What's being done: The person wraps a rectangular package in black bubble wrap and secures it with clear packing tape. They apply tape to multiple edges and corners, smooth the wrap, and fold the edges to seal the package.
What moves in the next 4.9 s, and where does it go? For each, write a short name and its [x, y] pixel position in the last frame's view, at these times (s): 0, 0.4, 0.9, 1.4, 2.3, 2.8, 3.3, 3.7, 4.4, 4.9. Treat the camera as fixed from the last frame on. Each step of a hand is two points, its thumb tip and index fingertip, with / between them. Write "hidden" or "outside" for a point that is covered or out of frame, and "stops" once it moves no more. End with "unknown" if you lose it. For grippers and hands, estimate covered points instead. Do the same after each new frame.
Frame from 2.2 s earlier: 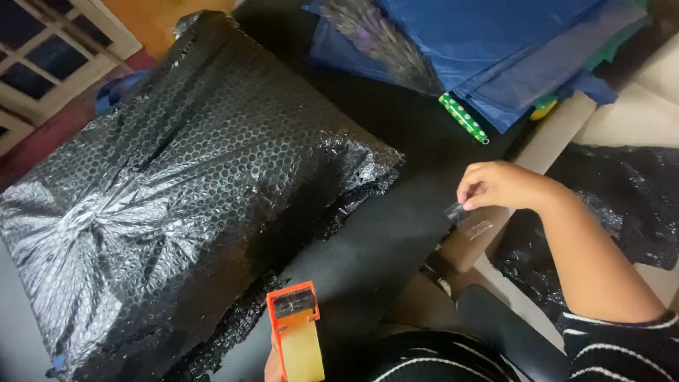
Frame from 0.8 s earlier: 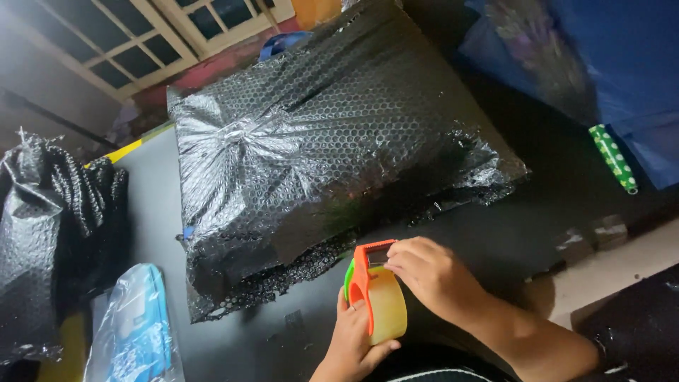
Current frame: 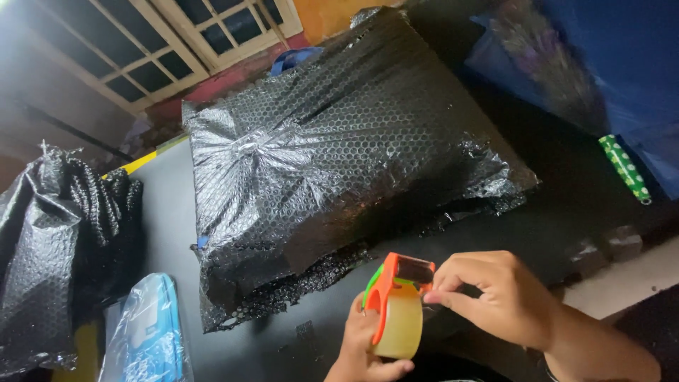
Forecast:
orange tape dispenser with clear tape roll: [398, 306] [393, 307] [393, 306] [388, 308] [386, 304] [383, 306] [389, 310] [386, 297] [389, 306] [389, 306]
strip of clear tape: hidden [425, 242] [414, 253] [425, 257] [552, 264] stops
strip of clear tape: hidden hidden hidden hidden hidden hidden hidden hidden [411, 243] [405, 255]
left hand: [413, 361]/[408, 330] [399, 350]/[394, 341] [396, 347]/[395, 331] [389, 346]/[395, 322] [390, 341]/[389, 335] [400, 356]/[397, 330] [410, 360]/[402, 333] [400, 348]/[401, 311] [394, 354]/[388, 341] [390, 346]/[387, 338]
right hand: [426, 301]/[445, 306] [423, 235]/[446, 230] [400, 244]/[417, 244] [428, 254]/[440, 255] [549, 275]/[552, 271] [518, 247]/[523, 230] [399, 284]/[405, 285] [403, 305]/[416, 301] [414, 236]/[434, 235] [393, 250]/[415, 244]

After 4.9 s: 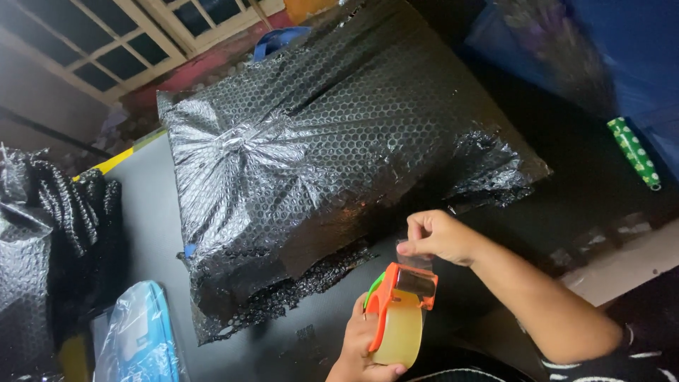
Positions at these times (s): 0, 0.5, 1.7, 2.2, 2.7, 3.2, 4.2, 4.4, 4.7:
strip of clear tape: [414, 258] [422, 269] [537, 289] stops
strip of clear tape: hidden hidden hidden hidden hidden hidden [416, 251] [416, 257] [426, 269]
left hand: [405, 362]/[399, 348] [406, 361]/[394, 351] [406, 364]/[405, 341] [422, 370]/[421, 355] [426, 369]/[417, 354] [432, 374]/[420, 332] [403, 359]/[392, 347] [400, 357]/[386, 347] [396, 359]/[381, 347]
right hand: [399, 250]/[422, 243] [406, 255]/[428, 257] [538, 279]/[538, 285] [513, 259]/[522, 251] [413, 290]/[417, 292] [421, 315]/[445, 314] [405, 240]/[420, 239] [407, 249]/[424, 249] [419, 253]/[436, 259]

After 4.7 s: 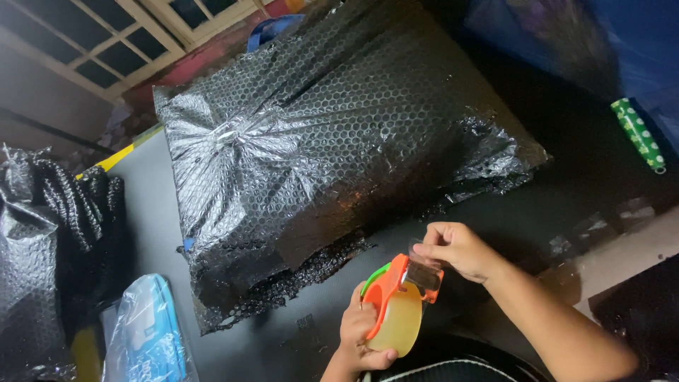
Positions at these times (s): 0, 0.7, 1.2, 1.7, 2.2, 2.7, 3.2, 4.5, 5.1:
orange tape dispenser with clear tape roll: [397, 305] [393, 313] [393, 312] [394, 309] [396, 313] [396, 308] [391, 308] [385, 307] [385, 313]
strip of clear tape: [423, 260] [521, 276] [490, 292] [487, 290] hidden hidden hidden hidden hidden
strip of clear tape: hidden hidden hidden hidden hidden hidden hidden [411, 264] [458, 267]
left hand: [391, 350]/[378, 338] [388, 354]/[387, 338] [392, 356]/[387, 333] [400, 358]/[397, 346] [415, 361]/[410, 340] [410, 358]/[407, 334] [401, 368]/[402, 338] [378, 353]/[378, 334] [382, 355]/[384, 336]
right hand: [417, 244]/[433, 250] [530, 268]/[535, 262] [492, 292]/[502, 292] [489, 278]/[504, 259] [407, 288]/[408, 270] [418, 307]/[422, 308] [414, 325]/[443, 327] [400, 247]/[420, 247] [470, 261]/[474, 260]

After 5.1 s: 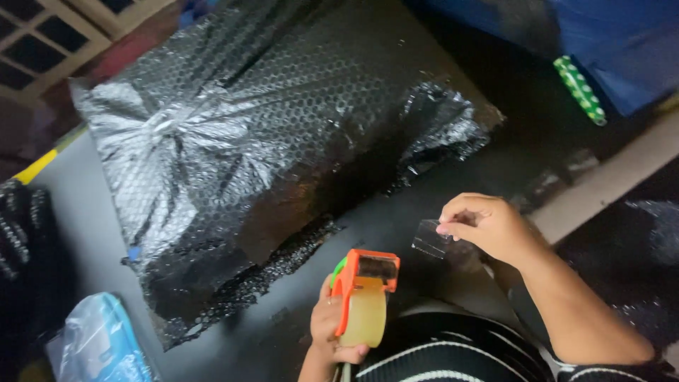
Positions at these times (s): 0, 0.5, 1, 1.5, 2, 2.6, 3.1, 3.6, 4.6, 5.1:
orange tape dispenser with clear tape roll: [363, 297] [364, 302] [207, 359] [127, 366] stops
package wrapped in black bubble wrap: [274, 143] [274, 143] [274, 143] [274, 143] [274, 143] [274, 143] [274, 143] [298, 130] [289, 133] [288, 135]
strip of clear tape: [431, 239] [429, 284] [435, 274] stops
left hand: [365, 341]/[365, 321] [371, 351]/[357, 334] outside [173, 356]/[155, 381] [324, 244]/[326, 226] [320, 224]/[313, 202] [318, 231]/[315, 209] [291, 204]/[294, 201] [293, 200]/[294, 199] [323, 227]/[317, 210]
right hand: [441, 232]/[446, 230] [430, 282]/[436, 280] [437, 269]/[453, 256] [428, 267]/[426, 260] [332, 207]/[323, 195] [342, 199]/[352, 199] [331, 182]/[337, 186] [336, 195]/[336, 186] [313, 211]/[318, 213] [319, 198]/[301, 192]

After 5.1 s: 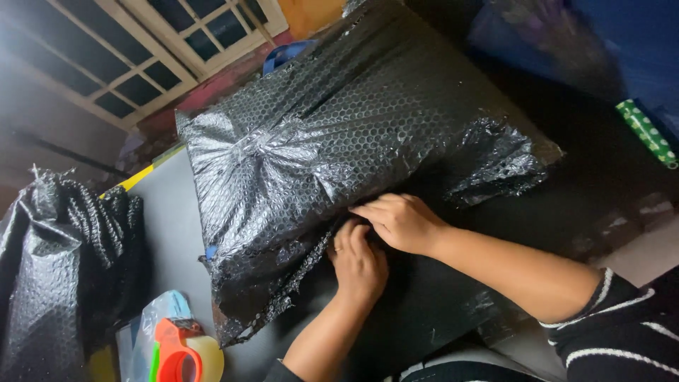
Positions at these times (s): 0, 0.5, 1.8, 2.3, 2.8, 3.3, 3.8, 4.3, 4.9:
package wrapped in black bubble wrap: [352, 157] [347, 164] [348, 159] [348, 156] [351, 156] [352, 153] [353, 150] [359, 148] [373, 151]
strip of clear tape: [654, 208] hidden [372, 210] [354, 211] [363, 213] [358, 206] hidden hidden hidden
left hand: [370, 246]/[367, 228] [350, 236]/[355, 212] [345, 228]/[347, 225] [343, 229]/[352, 213] [328, 232]/[354, 219] [334, 232]/[351, 218] [341, 233]/[350, 217] [223, 264]/[190, 257] [269, 309]/[248, 279]
right hand: [369, 218]/[353, 211] [597, 173]/[610, 155] [386, 208]/[395, 226] [359, 198]/[373, 213] [370, 223]/[366, 221] [367, 208]/[361, 204] [367, 212]/[361, 203] [483, 232]/[473, 220] [408, 313]/[385, 298]

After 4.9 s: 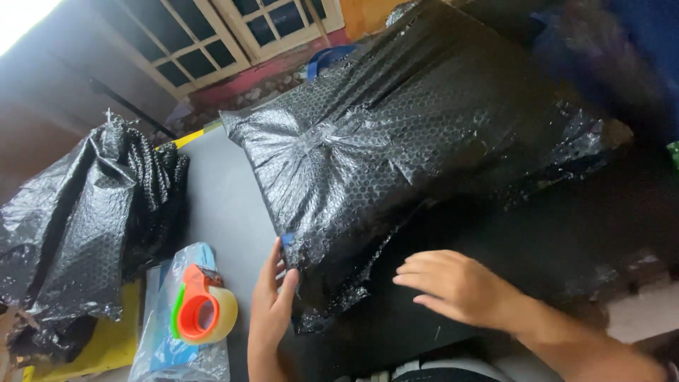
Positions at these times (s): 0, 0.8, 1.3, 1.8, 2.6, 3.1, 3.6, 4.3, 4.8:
package wrapped in black bubble wrap: [408, 149] [412, 137] [412, 136] [414, 132] [410, 149] [394, 148] [401, 147] [407, 138] [408, 136]
strip of clear tape: [644, 265] [644, 265] [644, 265] [644, 265] [644, 265] [644, 265] [627, 258] [300, 246] [307, 252]
left hand: [290, 269]/[274, 241] [343, 309]/[336, 269] [327, 271]/[329, 255] [316, 260]/[310, 265] [301, 252]/[298, 246] [297, 255]/[297, 249] [293, 254]/[293, 262] [300, 253]/[295, 260] [299, 252]/[295, 258]
right hand: [416, 298]/[397, 279] [362, 265]/[371, 274] [327, 248]/[337, 250] [336, 240]/[336, 218] [420, 217]/[419, 194] outside/[664, 288] [660, 265]/[646, 265] [305, 240]/[322, 256] [322, 262]/[313, 257]

